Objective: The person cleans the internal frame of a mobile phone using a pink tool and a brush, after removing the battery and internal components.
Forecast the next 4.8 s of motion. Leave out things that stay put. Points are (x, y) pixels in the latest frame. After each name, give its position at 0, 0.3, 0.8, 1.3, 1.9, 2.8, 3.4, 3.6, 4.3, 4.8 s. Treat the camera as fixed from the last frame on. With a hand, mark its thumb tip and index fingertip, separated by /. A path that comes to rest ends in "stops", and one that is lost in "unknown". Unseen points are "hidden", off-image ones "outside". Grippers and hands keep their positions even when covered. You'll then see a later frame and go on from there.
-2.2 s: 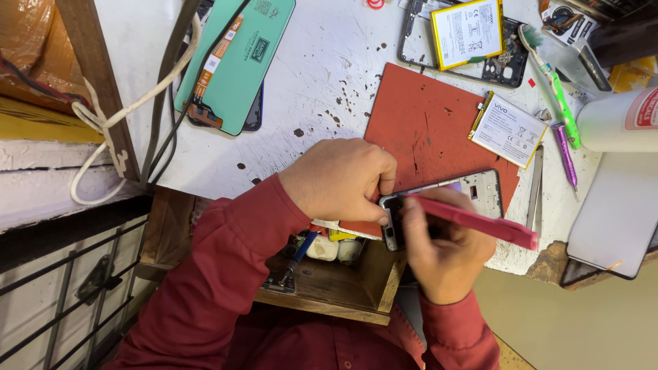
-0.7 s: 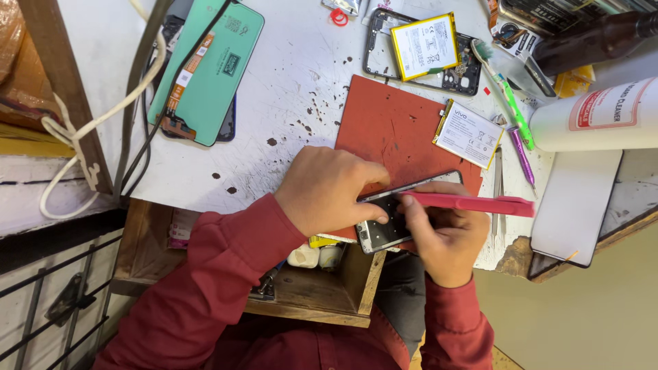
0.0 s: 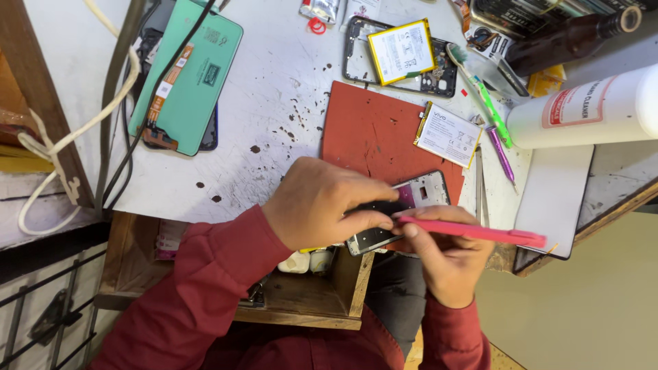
pink utility knife: (469, 230) (486, 211) (455, 201) (493, 188) (505, 180) (380, 238) (432, 207) (530, 199) (450, 201) (486, 176)
left hand: (388, 226)/(387, 197) (374, 187)/(354, 185) (369, 220)/(358, 200) (370, 219)/(359, 198) (371, 219)/(362, 199) (367, 216)/(361, 196) (366, 215)/(361, 199) (369, 220)/(361, 201) (371, 221)/(359, 202) (376, 226)/(363, 201)
right hand: (410, 228)/(418, 217) (431, 204)/(442, 195) (394, 197)/(407, 189) (429, 177)/(444, 171) (444, 170)/(459, 166) (378, 212)/(384, 200) (391, 195)/(396, 188) (456, 186)/(475, 178) (388, 199)/(405, 191) (448, 173)/(460, 171)

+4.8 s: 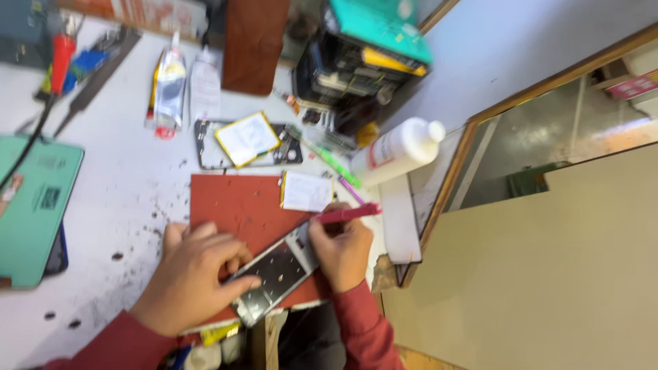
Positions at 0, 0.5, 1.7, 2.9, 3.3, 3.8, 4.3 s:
silver and black phone frame: (280, 271) (274, 262) (271, 261) (297, 255) (289, 281) (355, 311) outside
pink utility knife: (344, 214) (321, 231) (316, 225) (342, 237) stops
green toothbrush: (327, 157) (327, 157) (327, 157) (327, 157) (313, 148) (448, 241) outside
left hand: (264, 284)/(246, 266) (258, 274)/(244, 260) (257, 274)/(242, 261) (290, 301)/(261, 246) (279, 274)/(280, 259) (349, 328)/(350, 273) outside
right hand: (316, 220)/(324, 216) (271, 249)/(283, 236) (266, 248)/(277, 236) (364, 225)/(375, 213) (339, 172)/(337, 168) (467, 279)/(472, 259) outside

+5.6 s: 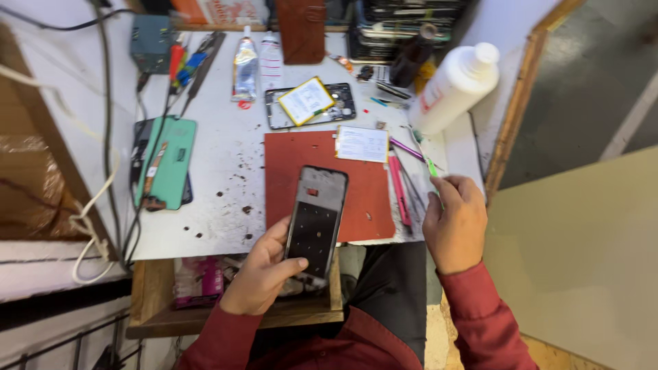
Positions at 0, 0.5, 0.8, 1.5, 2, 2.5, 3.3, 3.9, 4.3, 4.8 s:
silver and black phone frame: (316, 224) (304, 229) (306, 239) (307, 270) (308, 267) (306, 264) (313, 261) (328, 241) (327, 238) (322, 237)
pink utility knife: (399, 190) (409, 183) (436, 186) (370, 195) (363, 191) (363, 192) (371, 195) (371, 198) (362, 199) (365, 198)
left hand: (306, 262)/(308, 211) (302, 207)/(308, 201) (299, 202)/(291, 184) (313, 233)/(318, 222) (316, 228)/(321, 220) (314, 227)/(319, 221) (314, 225)/(317, 214) (317, 219)/(312, 209) stops
right hand: (434, 197)/(434, 183) (407, 208)/(414, 196) (427, 214)/(433, 194) (338, 210)/(337, 198) (317, 215)/(319, 203) (316, 214)/(319, 203) (313, 209)/(320, 198) (317, 213)/(323, 201) (307, 217)/(312, 206) (307, 210)/(312, 200)

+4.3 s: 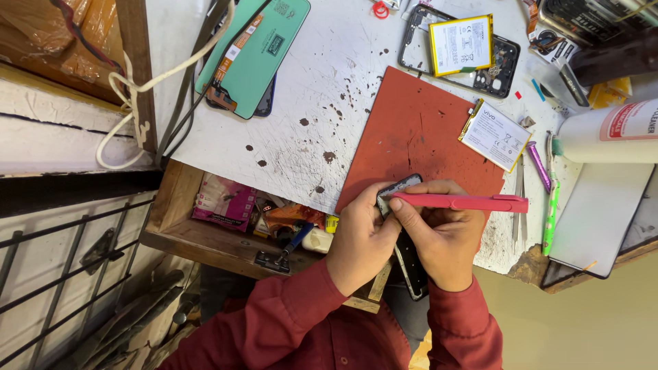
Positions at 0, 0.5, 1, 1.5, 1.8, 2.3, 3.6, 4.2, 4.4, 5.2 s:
pink utility knife: (459, 202) (463, 203) (470, 199) (456, 207) (487, 179) (510, 194) (468, 196) (435, 242) (459, 191) (461, 193)
right hand: (397, 204)/(409, 193) (399, 195)/(414, 186) (415, 183)/(428, 181) (392, 202)/(401, 194) (421, 174)/(434, 171) (442, 182)/(459, 180) (395, 197)/(407, 188) (388, 212)/(392, 203) (389, 203)/(395, 192) (401, 195)/(409, 183)

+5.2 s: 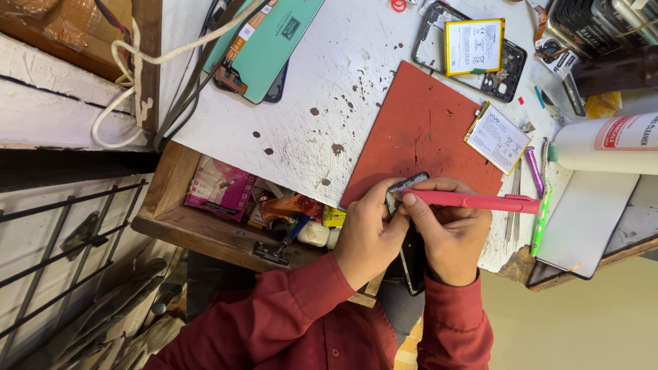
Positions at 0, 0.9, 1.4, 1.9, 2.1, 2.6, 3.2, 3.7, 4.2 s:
silver and black phone frame: (411, 234) (415, 235) (431, 224) (435, 210) (439, 206) (430, 194) (424, 185) (417, 177) (414, 177)
pink utility knife: (470, 200) (500, 187) (573, 247) (518, 237) (491, 242) (450, 192) (451, 185) (442, 154) (446, 159)
left hand: (408, 207)/(407, 183) (408, 210)/(405, 183) (414, 210)/(405, 181) (395, 218)/(369, 211) (394, 227)/(384, 199) (386, 223)/(371, 170) (380, 223)/(367, 159) stops
right hand: (409, 198)/(417, 187) (437, 174)/(447, 175) (490, 206)/(502, 203) (471, 210)/(482, 205) (437, 227)/(446, 218) (389, 187)/(403, 177) (387, 180)/(400, 170) (385, 170)/(390, 160) (387, 171)/(392, 162)

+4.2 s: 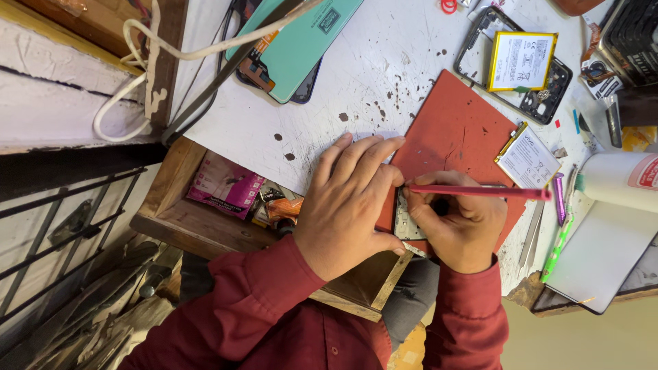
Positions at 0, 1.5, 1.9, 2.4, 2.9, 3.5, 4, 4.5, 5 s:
silver and black phone frame: (444, 209) (453, 215) (453, 214) (452, 214) (453, 211) (455, 214) (453, 223) (457, 214) (455, 206)
pink utility knife: (478, 191) (483, 219) (484, 218) (503, 232) (487, 225) (502, 231) (495, 245) (479, 234) (484, 239)
left hand: (403, 250)/(394, 184) (402, 254)/(398, 183) (403, 252)/(398, 185) (401, 250)/(399, 184) (401, 248)/(402, 184) (402, 249)/(403, 187) (408, 195)/(404, 185) (401, 217)/(396, 195) (400, 215)/(394, 194)
right hand: (411, 194)/(419, 186) (413, 203)/(432, 194) (412, 203)/(433, 194) (431, 200)/(451, 199) (415, 198)/(436, 193) (432, 198)/(455, 200) (434, 215)/(447, 207) (408, 207)/(427, 203) (415, 201)/(436, 201)

